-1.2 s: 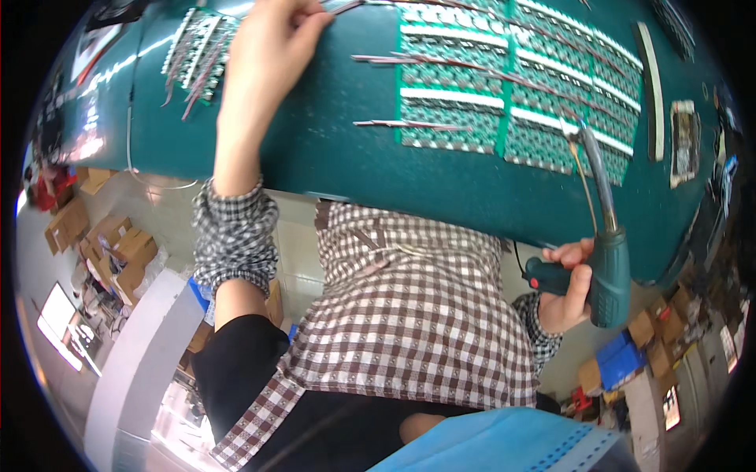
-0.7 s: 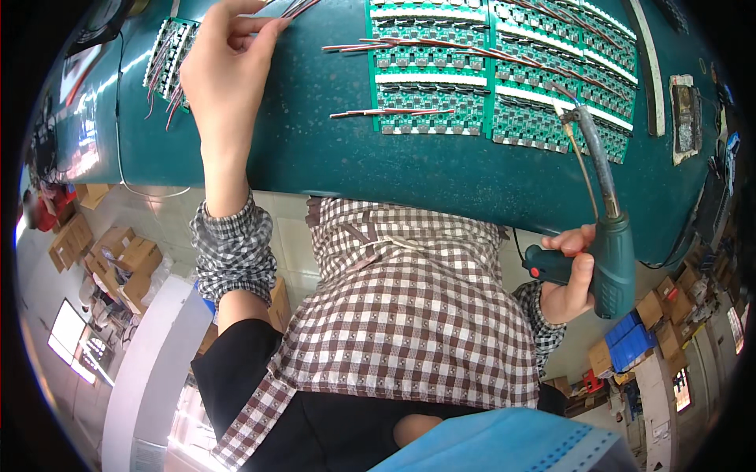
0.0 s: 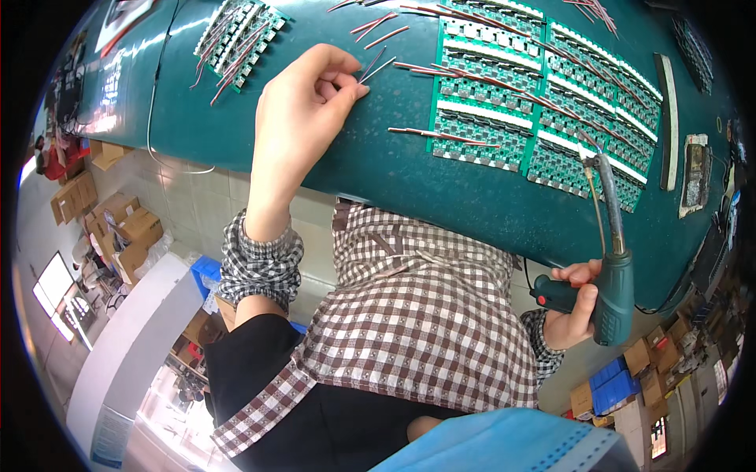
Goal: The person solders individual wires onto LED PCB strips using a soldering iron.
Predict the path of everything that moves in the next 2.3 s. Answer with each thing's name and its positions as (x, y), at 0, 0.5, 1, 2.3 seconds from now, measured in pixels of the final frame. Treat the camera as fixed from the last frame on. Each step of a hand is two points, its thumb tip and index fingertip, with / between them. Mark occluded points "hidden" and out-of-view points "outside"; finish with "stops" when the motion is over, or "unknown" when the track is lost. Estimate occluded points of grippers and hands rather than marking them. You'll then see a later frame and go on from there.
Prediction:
green soldering gun: (614, 275) (612, 282) (604, 291) (573, 290)
short thin wire: (371, 65) hidden hidden (495, 149)
left hand: (360, 88)/(352, 71) (374, 58)/(364, 52) (493, 143)/(494, 138) (498, 147)/(493, 141)
right hand: (588, 288)/(598, 257) (590, 294)/(595, 265) (575, 307)/(582, 276) (541, 302)/(546, 278)

